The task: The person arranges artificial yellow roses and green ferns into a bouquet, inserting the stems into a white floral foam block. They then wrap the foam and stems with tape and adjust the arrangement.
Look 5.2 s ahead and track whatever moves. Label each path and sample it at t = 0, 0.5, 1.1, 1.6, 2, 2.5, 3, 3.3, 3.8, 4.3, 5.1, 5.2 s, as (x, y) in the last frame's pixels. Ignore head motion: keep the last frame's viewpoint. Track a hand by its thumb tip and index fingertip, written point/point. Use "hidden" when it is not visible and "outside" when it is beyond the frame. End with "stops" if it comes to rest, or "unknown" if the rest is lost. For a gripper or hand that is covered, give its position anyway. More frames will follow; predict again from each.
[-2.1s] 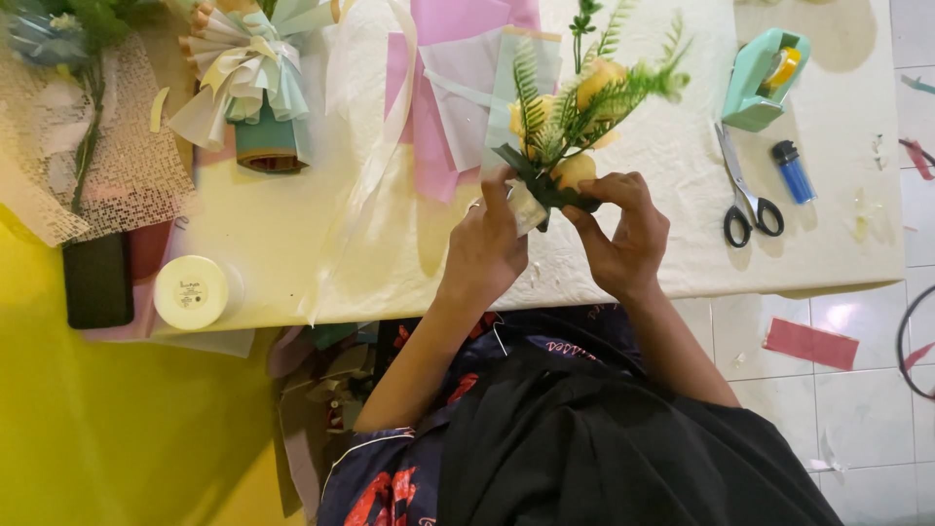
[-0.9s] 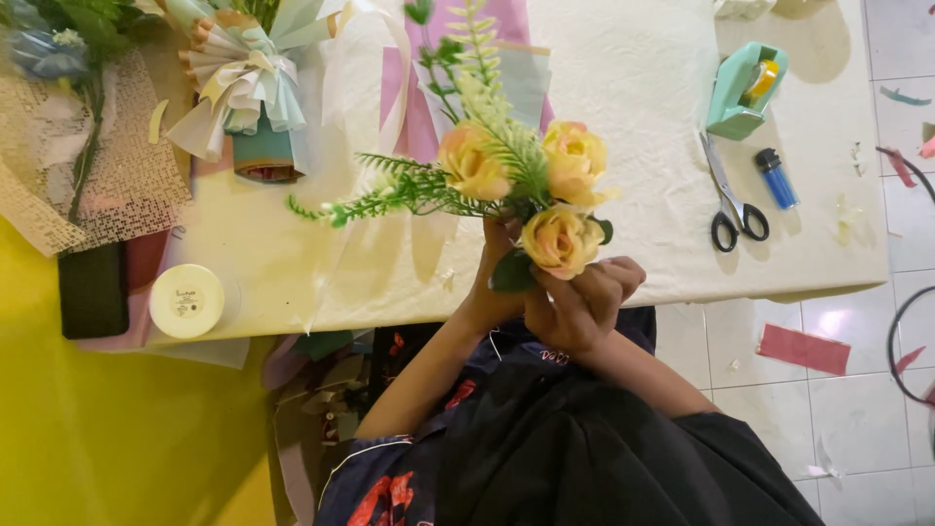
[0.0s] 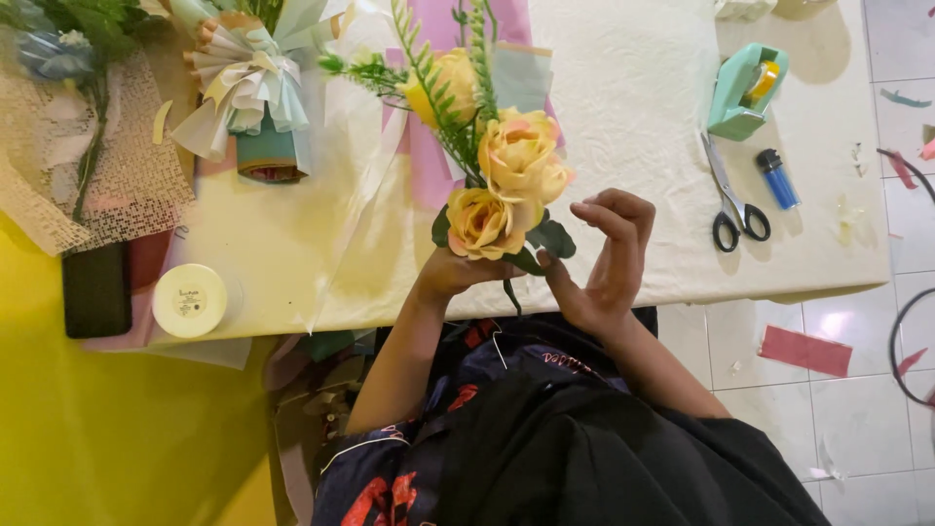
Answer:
bouquet of yellow roses and ferns in foam block: (494, 172) (500, 166) (511, 170) (513, 162) (519, 157) (517, 160) (469, 152) (480, 157) (489, 160) (485, 140) (494, 174) (505, 199)
left hand: (520, 272)/(516, 230) (514, 269)/(518, 214) (520, 278)/(517, 220) (521, 264)/(515, 213) (519, 265)/(517, 213) (542, 271)/(529, 231) (515, 244)/(485, 191) (519, 258)/(492, 199) (515, 249)/(492, 194) (538, 236)/(513, 184) (511, 259)/(494, 208) (510, 264)/(494, 215)
right hand: (540, 242)/(577, 202) (577, 284)/(570, 250) (542, 229)/(568, 234) (524, 215)/(530, 213) (529, 202)/(532, 224) (549, 198)/(557, 209) (582, 165)/(603, 189) (507, 214)/(547, 189) (520, 196)/(523, 201) (524, 183)/(563, 178) (586, 170)/(566, 152) (568, 191)/(548, 166)

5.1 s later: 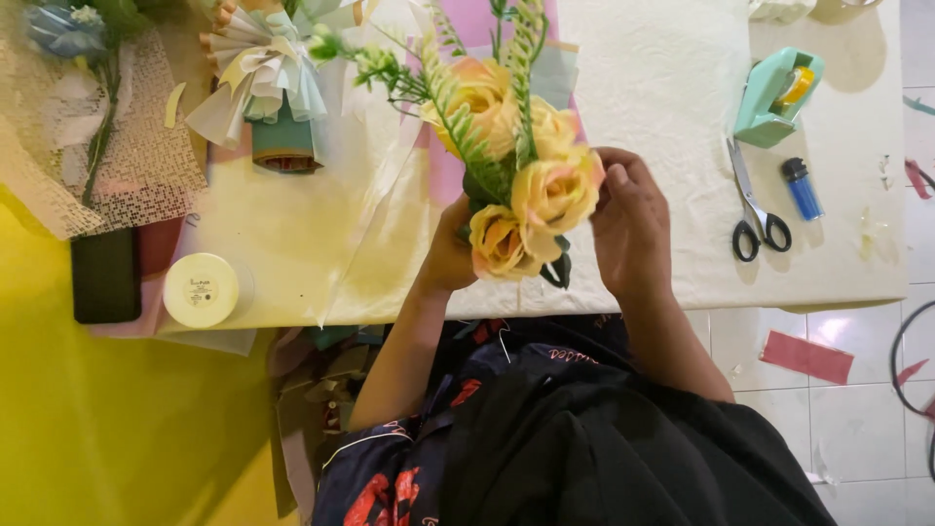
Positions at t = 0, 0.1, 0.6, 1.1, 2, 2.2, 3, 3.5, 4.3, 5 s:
bouquet of yellow roses and ferns in foam block: (519, 175) (529, 202) (613, 148) (582, 163) (565, 122) (541, 146) (516, 149) (564, 195) (577, 187) (570, 146)
left hand: (530, 262)/(515, 210) (530, 268)/(516, 217) (562, 241)/(556, 177) (553, 239)/(551, 212) (487, 188)/(507, 145) (492, 192)/(493, 133) (541, 210)/(543, 175) (548, 247)/(579, 199) (482, 236)/(522, 188) (524, 227)/(545, 183)
right hand: (616, 177)/(594, 156) (595, 197)/(575, 170) (611, 169)/(636, 137) (619, 181)/(644, 137) (578, 155)/(570, 156) (516, 200)/(527, 186) (606, 251)/(652, 204) (666, 178)/(628, 133) (562, 132)/(571, 144) (600, 187)/(596, 214)

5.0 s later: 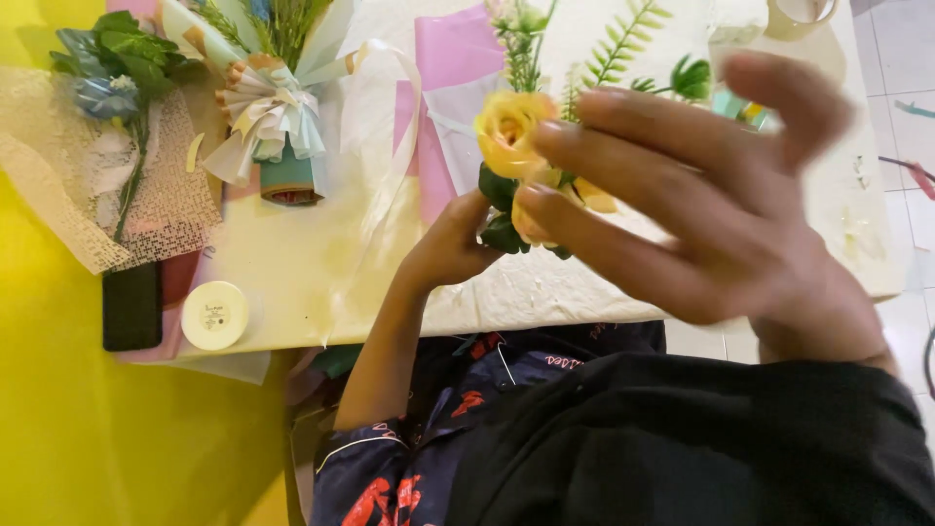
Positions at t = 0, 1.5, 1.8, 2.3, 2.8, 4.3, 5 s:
bouquet of yellow roses and ferns in foam block: (533, 153) (541, 241) (548, 278) (546, 244) (527, 172) (540, 191) (526, 134)
left hand: (509, 236)/(524, 193) (523, 289)/(539, 258) (525, 288)/(543, 262) (529, 290)/(541, 264) (536, 282)/(549, 230) (520, 279)/(522, 245) (531, 223)/(533, 180)
right hand: (538, 179)/(532, 200) (613, 268)/(570, 211) (557, 252)/(558, 172) (574, 217)/(596, 136) (575, 225)/(608, 203) (542, 275)/(505, 287) (552, 233)/(586, 158)

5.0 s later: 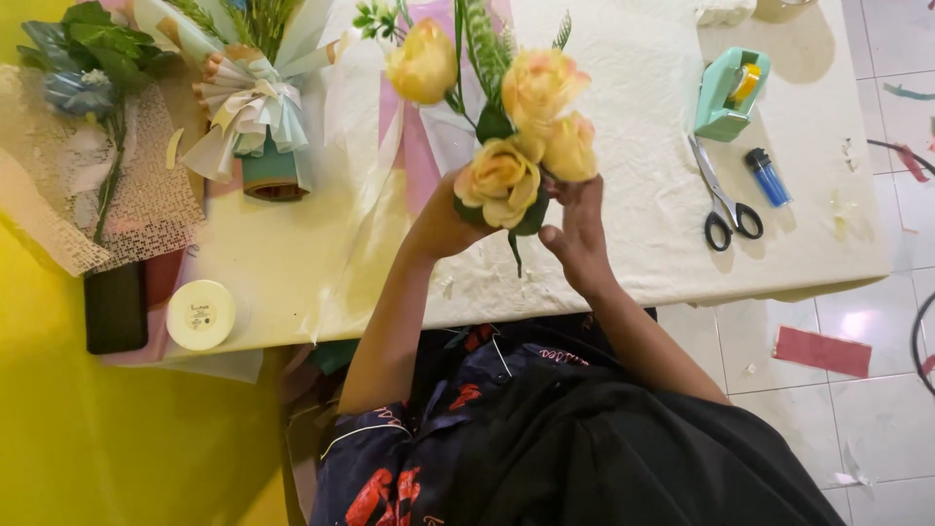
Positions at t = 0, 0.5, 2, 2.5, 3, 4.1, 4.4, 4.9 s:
bouquet of yellow roses and ferns in foam block: (508, 131) (500, 123) (470, 122) (535, 162) (513, 114) (549, 132) (568, 150) (557, 146)
large roll of clear tape: (785, 6) (785, 6) (785, 6) (785, 6) (785, 6) outside outside (624, 127)
left hand: (517, 221)/(517, 177) (503, 205)/(514, 190) (530, 196)/(514, 167) (542, 230)/(520, 177) (548, 185)/(541, 157) (566, 235)/(553, 184) (578, 246)/(557, 191) (512, 182)/(527, 156)
right hand: (537, 232)/(570, 155) (521, 211)/(500, 195) (525, 213)/(523, 177) (541, 217)/(553, 175) (583, 211)/(548, 191) (788, 39)/(788, 38) (768, 22)/(781, 3) (622, 160)/(621, 161)

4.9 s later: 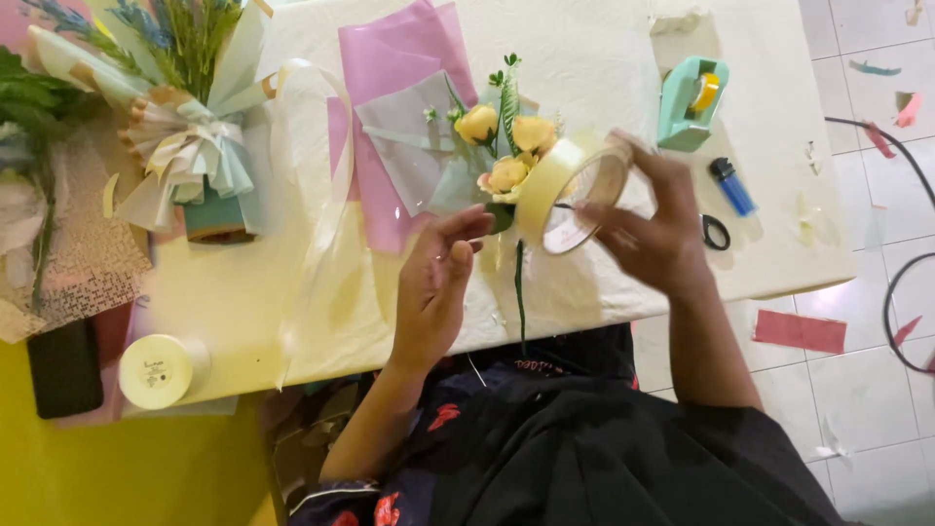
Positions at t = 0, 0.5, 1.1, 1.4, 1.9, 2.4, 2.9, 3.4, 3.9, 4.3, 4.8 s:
large roll of clear tape: (573, 194) (500, 318) (485, 354) (475, 370) (483, 374) (478, 386) (475, 385) (474, 382) (465, 396) (454, 404) (455, 382)
left hand: (464, 243)/(482, 207) (513, 321)/(516, 304) (515, 356)/(521, 311) (505, 354)/(514, 336) (506, 362)/(538, 333) (496, 368)/(541, 329) (497, 367)/(541, 328) (492, 360)/(536, 321) (479, 360)/(525, 340) (472, 368)/(508, 360) (476, 362)/(515, 341)
right hand: (583, 199)/(582, 202) (528, 293)/(522, 291) (517, 290)/(519, 282) (511, 334)/(493, 341) (513, 346)/(513, 350) (499, 355)/(512, 351) (497, 358)/(513, 352) (492, 356)/(519, 347) (514, 369)/(497, 355) (500, 363)/(496, 355) (506, 381)/(505, 327)

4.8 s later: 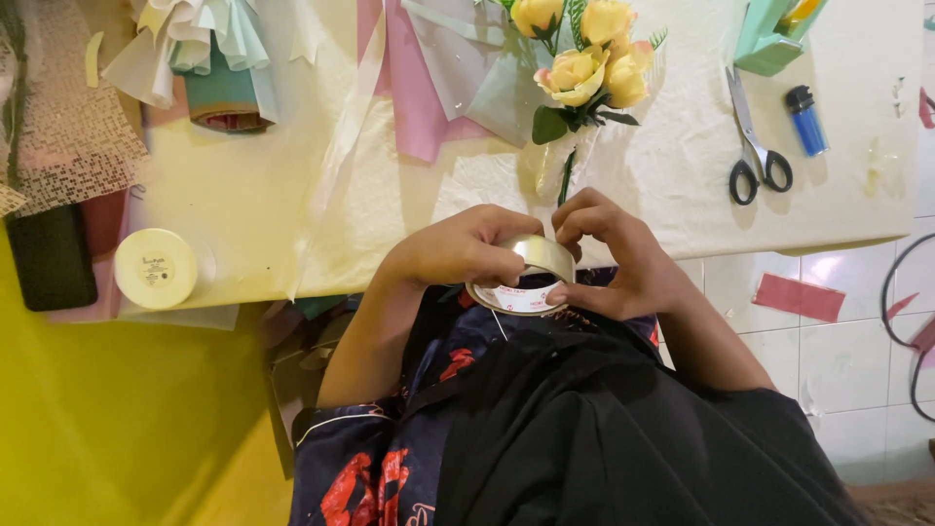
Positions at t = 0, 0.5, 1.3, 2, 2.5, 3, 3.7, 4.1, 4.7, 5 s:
bouquet of yellow roses and ferns in foam block: (579, 79) (579, 79) (579, 79) (579, 79) (579, 79) (579, 79) (579, 79) (599, 84) (622, 67) (621, 72)
large roll of clear tape: (522, 276) (522, 278) (509, 280) (512, 296) (506, 287) (529, 258) (639, 271) (654, 254) (657, 239) (625, 220)
left hand: (513, 277)/(556, 259) (515, 279)/(553, 270) (503, 279)/(544, 270) (509, 286)/(542, 279) (492, 279)/(524, 275) (495, 273)/(504, 266) (530, 179)/(519, 176) (586, 156)/(564, 132) (598, 151)/(572, 124) (612, 203)/(564, 101)
right hand: (551, 296)/(558, 236) (540, 280)/(558, 257) (562, 263)/(539, 247) (552, 269)/(541, 267) (562, 302)/(575, 276) (713, 287)/(780, 311) (752, 299)/(831, 256) (769, 274)/(777, 271) (698, 222)/(693, 204) (708, 213)/(721, 222)

